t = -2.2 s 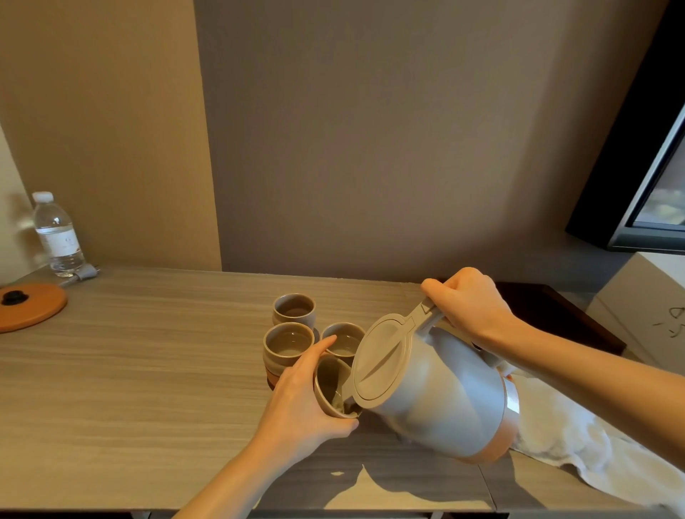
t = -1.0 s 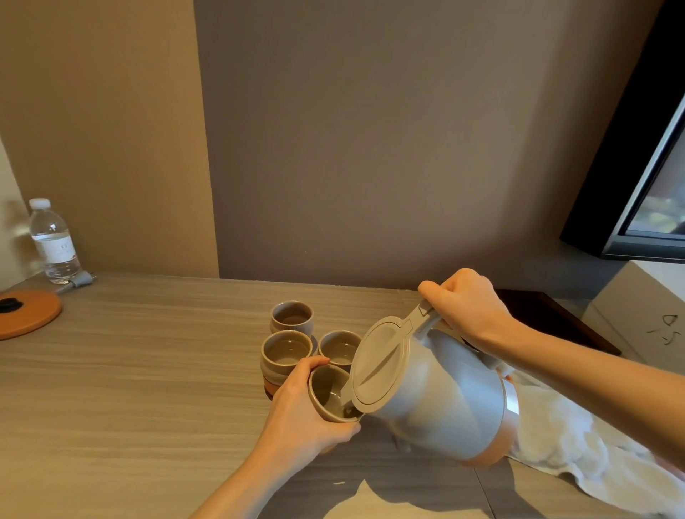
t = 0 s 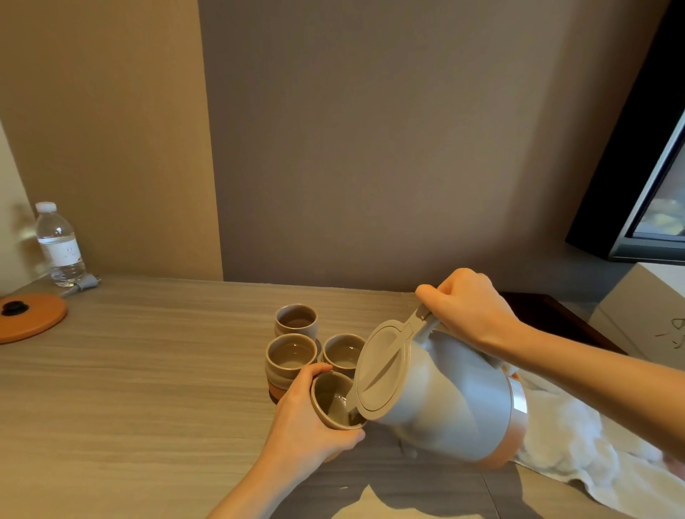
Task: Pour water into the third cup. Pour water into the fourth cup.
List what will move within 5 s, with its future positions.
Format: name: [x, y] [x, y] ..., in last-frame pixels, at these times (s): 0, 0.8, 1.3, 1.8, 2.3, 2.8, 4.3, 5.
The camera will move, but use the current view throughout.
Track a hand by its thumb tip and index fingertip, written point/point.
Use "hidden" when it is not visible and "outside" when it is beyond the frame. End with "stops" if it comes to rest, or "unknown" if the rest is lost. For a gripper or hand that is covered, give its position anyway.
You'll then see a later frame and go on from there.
gray kettle with orange base: [444, 397] [442, 396] [441, 398] [439, 399] [435, 390] [446, 376] [439, 376] [439, 376]
gray ceramic cup with orange base: [335, 410] [333, 412] [329, 412] [330, 409] [332, 374] [339, 320] [351, 318] [346, 322]
left hand: [370, 441]/[338, 372] [372, 441]/[336, 373] [369, 439]/[334, 374] [368, 430]/[327, 368] [365, 385]/[324, 325] [369, 313]/[328, 261] [373, 321]/[344, 286] [359, 320]/[340, 294]
right hand: [421, 292]/[448, 321] [420, 294]/[443, 321] [420, 292]/[445, 324] [445, 291]/[466, 324] [487, 299]/[480, 322] [511, 302]/[499, 317] [497, 312]/[491, 328] [497, 314]/[493, 331]

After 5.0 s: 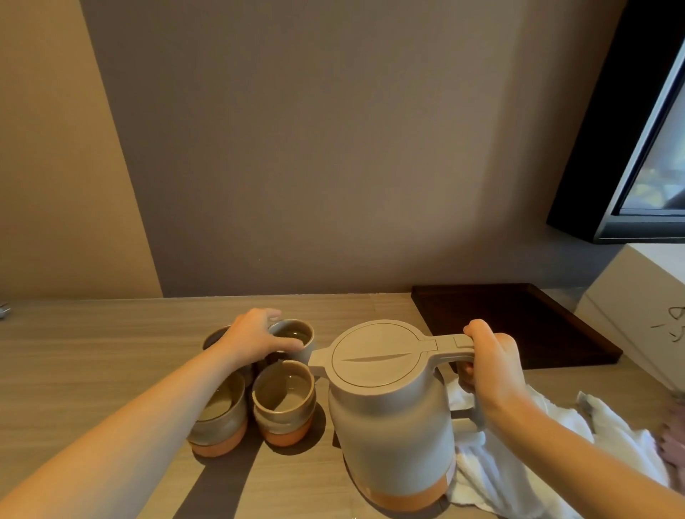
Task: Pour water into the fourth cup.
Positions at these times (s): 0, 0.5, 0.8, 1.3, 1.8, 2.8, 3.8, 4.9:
gray kettle with orange base: [392, 415] [388, 416] [388, 416] [385, 418] [382, 421] [375, 443] [376, 494] [374, 517]
gray ceramic cup with orange base: [222, 353] [233, 352] [233, 352] [232, 351] [216, 314] [174, 439] outside outside
left hand: [303, 342]/[284, 309] [256, 357]/[219, 327] [253, 363]/[215, 333] [254, 361]/[219, 336] [249, 316]/[203, 283] [242, 409]/[187, 354] [262, 508]/[214, 427] outside/[244, 437]
right hand: [462, 328]/[457, 352] [458, 328]/[453, 351] [460, 328]/[452, 352] [463, 330]/[454, 358] [459, 331]/[452, 362] [452, 358]/[443, 396] [438, 362]/[435, 405] [369, 343]/[380, 410]

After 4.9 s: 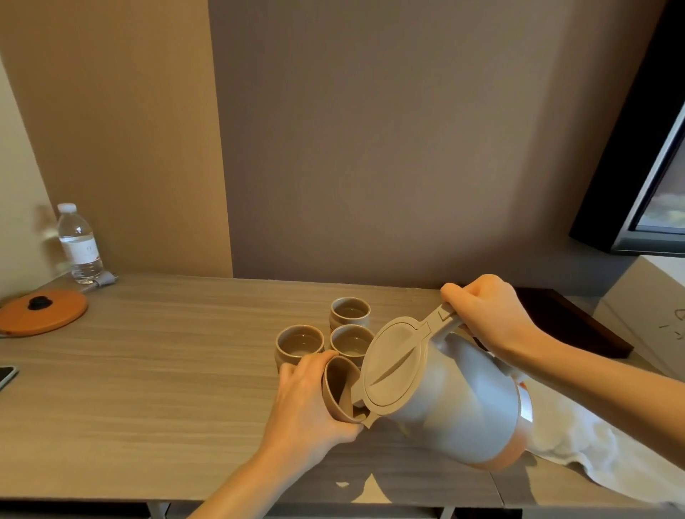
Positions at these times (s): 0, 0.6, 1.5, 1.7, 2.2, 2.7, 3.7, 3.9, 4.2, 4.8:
gray kettle with orange base: [446, 395] [453, 387] [451, 380] [450, 380] [446, 378] [447, 379] [445, 375] [445, 373] [440, 369] [439, 365]
left hand: [373, 425]/[346, 355] [379, 433]/[355, 357] [372, 431]/[349, 357] [374, 429]/[350, 359] [378, 422]/[349, 348] [376, 428]/[351, 354] [378, 426]/[351, 359] [376, 427]/[348, 360] [376, 428]/[349, 367] [384, 428]/[349, 372]
right hand: [442, 292]/[451, 330] [435, 282]/[439, 314] [425, 277]/[463, 311] [424, 278]/[455, 314] [419, 277]/[449, 315] [416, 281]/[448, 315] [408, 279]/[442, 313] [406, 275]/[439, 311] [400, 272]/[432, 309] [394, 272]/[431, 302]

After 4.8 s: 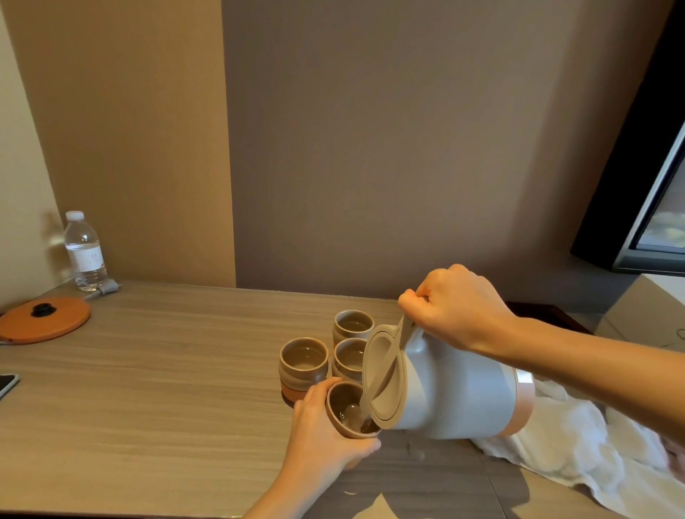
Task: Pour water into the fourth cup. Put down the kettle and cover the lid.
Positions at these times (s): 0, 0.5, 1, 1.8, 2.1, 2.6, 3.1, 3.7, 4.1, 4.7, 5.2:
gray kettle with orange base: [447, 383] [446, 375] [440, 375] [441, 375] [440, 375] [450, 377] [454, 374] [439, 367] [427, 365] stops
gray ceramic cup with orange base: [351, 417] [352, 419] [348, 420] [348, 420] [350, 419] [357, 404] [381, 344] [351, 282] [342, 284] [338, 305] [337, 309]
left hand: [390, 446]/[355, 388] [389, 447]/[353, 390] [385, 446]/[349, 390] [387, 448]/[349, 390] [388, 445]/[351, 388] [382, 416]/[336, 363] [367, 362]/[331, 317] [337, 298]/[301, 271] [331, 301]/[298, 280] [330, 330]/[301, 307] [328, 341]/[302, 312]
right hand: [403, 289]/[440, 320] [400, 287]/[437, 314] [393, 285]/[431, 314] [395, 288]/[432, 314] [414, 277]/[444, 308] [471, 272]/[495, 301] [506, 282]/[504, 311] [493, 304]/[485, 322] [481, 304]/[474, 323] [485, 309]/[481, 325] [486, 308]/[481, 323]

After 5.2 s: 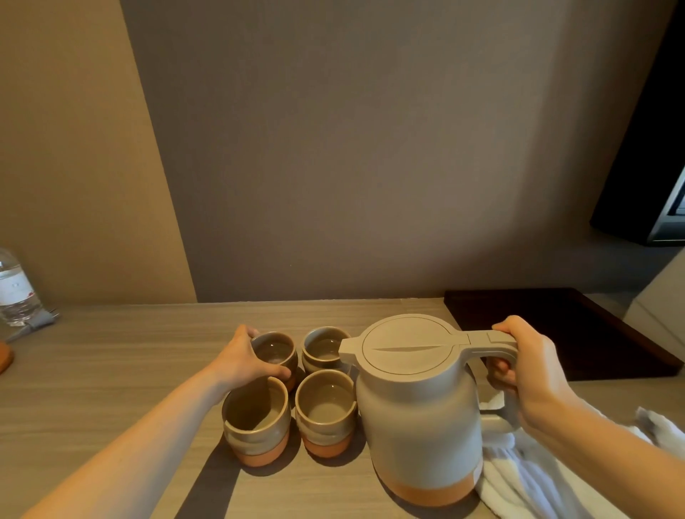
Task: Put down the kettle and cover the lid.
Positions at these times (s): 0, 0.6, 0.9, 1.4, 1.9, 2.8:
gray kettle with orange base: [418, 411] [427, 411] [425, 431] [425, 451] [425, 415] [405, 375]
gray ceramic cup with orange base: [273, 360] [280, 376] stops
left hand: [293, 373]/[262, 336] [295, 342]/[264, 306] [346, 300]/[340, 274] [456, 418]/[453, 358] [445, 391]/[452, 348] [413, 365]/[417, 329]
right hand: [492, 326]/[486, 351] [511, 324]/[510, 353] [515, 348]/[512, 376] [509, 371]/[508, 394] [510, 356]/[503, 373] [476, 326]/[468, 344]

